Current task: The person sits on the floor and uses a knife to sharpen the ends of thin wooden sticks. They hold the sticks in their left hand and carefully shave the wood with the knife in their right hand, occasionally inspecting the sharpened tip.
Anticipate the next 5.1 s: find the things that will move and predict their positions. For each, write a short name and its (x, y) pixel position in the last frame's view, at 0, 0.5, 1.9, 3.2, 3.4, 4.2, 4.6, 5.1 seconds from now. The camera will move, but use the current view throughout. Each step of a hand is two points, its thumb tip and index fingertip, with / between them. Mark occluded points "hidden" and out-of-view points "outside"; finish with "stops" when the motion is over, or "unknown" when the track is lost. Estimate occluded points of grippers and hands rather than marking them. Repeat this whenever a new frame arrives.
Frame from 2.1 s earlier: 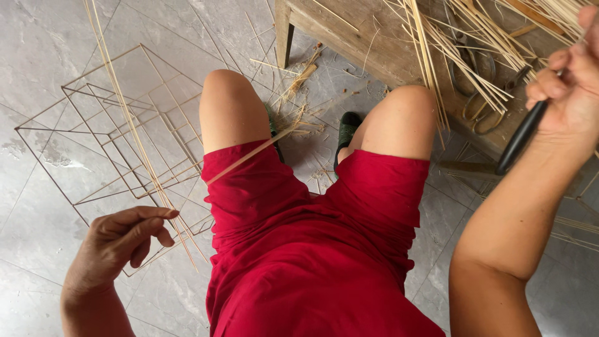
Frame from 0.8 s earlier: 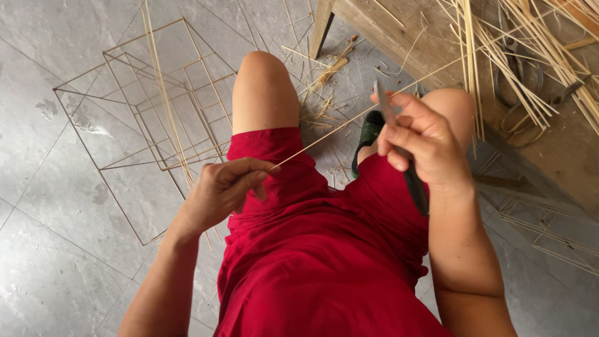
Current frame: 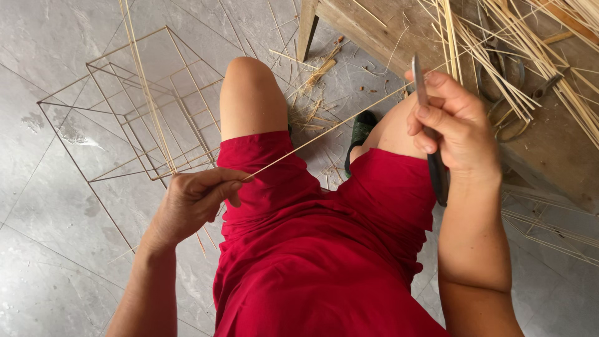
black-handled knife: (429, 131) (476, 108) (366, 162) (380, 151) (370, 155) (400, 137) (448, 122) (375, 161)
thin wooden stick: (393, 94) (376, 105) (221, 92) (390, 93) (389, 68) (372, 98) (368, 108) (338, 83)
left hand: (239, 184)/(247, 176) (205, 192)/(218, 184) (210, 75)/(219, 66) (273, 122)/(274, 106) (293, 143)/(298, 137) (244, 182)/(252, 175) (218, 190)/(229, 183) (249, 166)/(259, 158)
right hand: (419, 105)/(411, 77) (476, 77)/(474, 56) (356, 141)/(342, 114) (376, 128)/(366, 88) (363, 134)/(355, 94) (396, 114)/(385, 84) (452, 90)/(451, 67) (365, 142)/(347, 111)

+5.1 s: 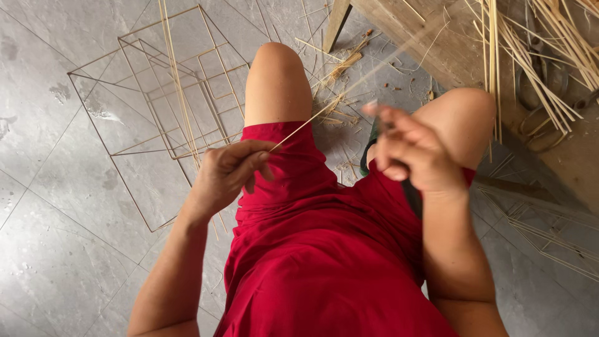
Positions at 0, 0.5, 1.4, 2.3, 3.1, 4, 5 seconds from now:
black-handled knife: (397, 161) (366, 163) (461, 127) (359, 166) (391, 144) (406, 136) (370, 159)
thin wooden stick: (367, 77) (409, 81) (390, 109) (409, 64) (404, 75) (410, 84) (403, 76)
left hand: (266, 154)/(276, 146) (291, 156)/(302, 153) (229, 184)/(240, 183) (315, 138)/(322, 145) (306, 155)/(316, 162) (299, 157)/(309, 162) (300, 150)/(311, 157)
right hand: (388, 140)/(373, 107) (354, 150)/(341, 119) (466, 96)/(463, 71) (345, 154)/(330, 124) (379, 129)/(369, 102) (393, 117)/(383, 94) (354, 148)/(340, 115)

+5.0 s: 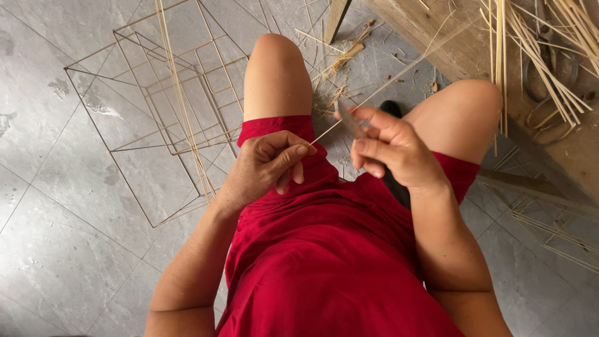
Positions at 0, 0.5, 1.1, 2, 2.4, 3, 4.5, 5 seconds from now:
black-handled knife: (372, 155) (376, 152) (383, 148) (432, 131) (426, 129) (394, 137) (391, 131) (389, 136)
thin wooden stick: (407, 70) (415, 70) (415, 71) (414, 71) (421, 77) (411, 73) (177, 82) hidden
left hand: (301, 145)/(312, 152) (304, 145)/(315, 152) (306, 146)/(317, 154) (307, 143)/(318, 151) (295, 143)/(303, 142) (303, 142)/(310, 147) (193, 175)/(193, 172) (196, 170)/(193, 168)
right hand: (356, 143)/(342, 110) (367, 141)/(355, 105) (371, 134)/(359, 105) (435, 104)/(434, 50) (424, 109)/(418, 66) (386, 120)/(372, 91) (384, 99)/(376, 87) (380, 103)/(371, 91)

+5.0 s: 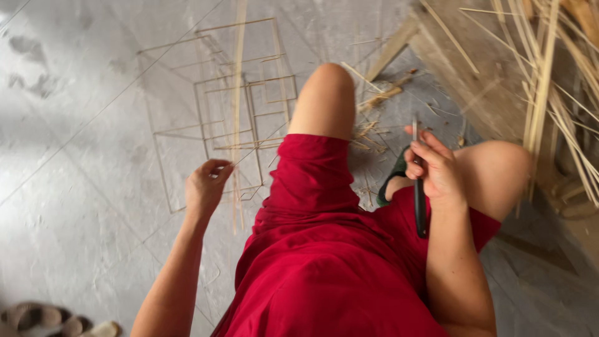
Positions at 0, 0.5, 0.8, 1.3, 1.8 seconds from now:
black-handled knife: (418, 176) (482, 148) (506, 141) (523, 115) (522, 123)
thin wooden stick: hidden hidden hidden (552, 9) (577, 16)
left hand: (230, 166)/(226, 163) (262, 123)/(261, 114) (371, 110)/(376, 103) (401, 107)/(408, 100) (398, 106)/(404, 100)
right hand: (416, 144)/(409, 130) (504, 113)/(500, 102) (566, 101)/(555, 94) (536, 78)/(535, 86) (549, 84)/(548, 86)

